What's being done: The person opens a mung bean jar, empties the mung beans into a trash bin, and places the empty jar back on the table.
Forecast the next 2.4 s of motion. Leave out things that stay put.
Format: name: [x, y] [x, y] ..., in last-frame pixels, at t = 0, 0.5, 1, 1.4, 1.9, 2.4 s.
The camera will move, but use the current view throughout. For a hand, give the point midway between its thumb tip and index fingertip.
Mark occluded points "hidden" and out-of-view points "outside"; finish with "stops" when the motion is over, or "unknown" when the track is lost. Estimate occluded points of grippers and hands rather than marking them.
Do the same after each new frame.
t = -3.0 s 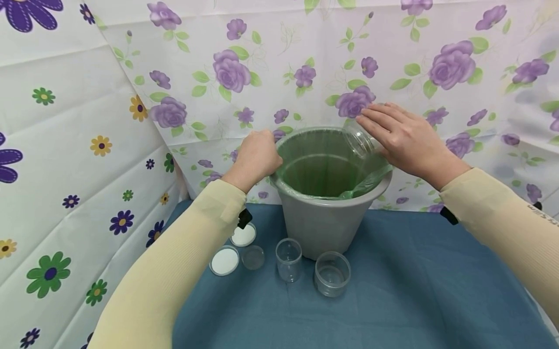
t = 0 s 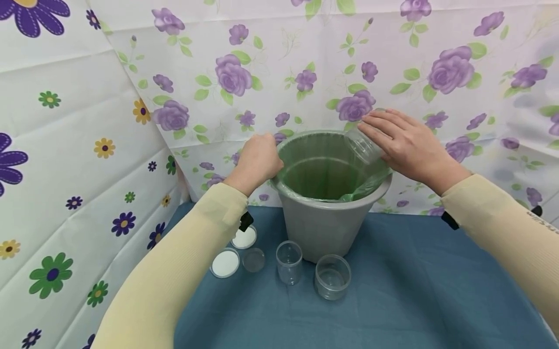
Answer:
clear plastic mung bean jar: [369, 142] [376, 139] [417, 135] [440, 157] [434, 211] [397, 252]
right hand: [363, 140] [373, 139] [405, 139] [425, 161] [424, 210] [388, 247]

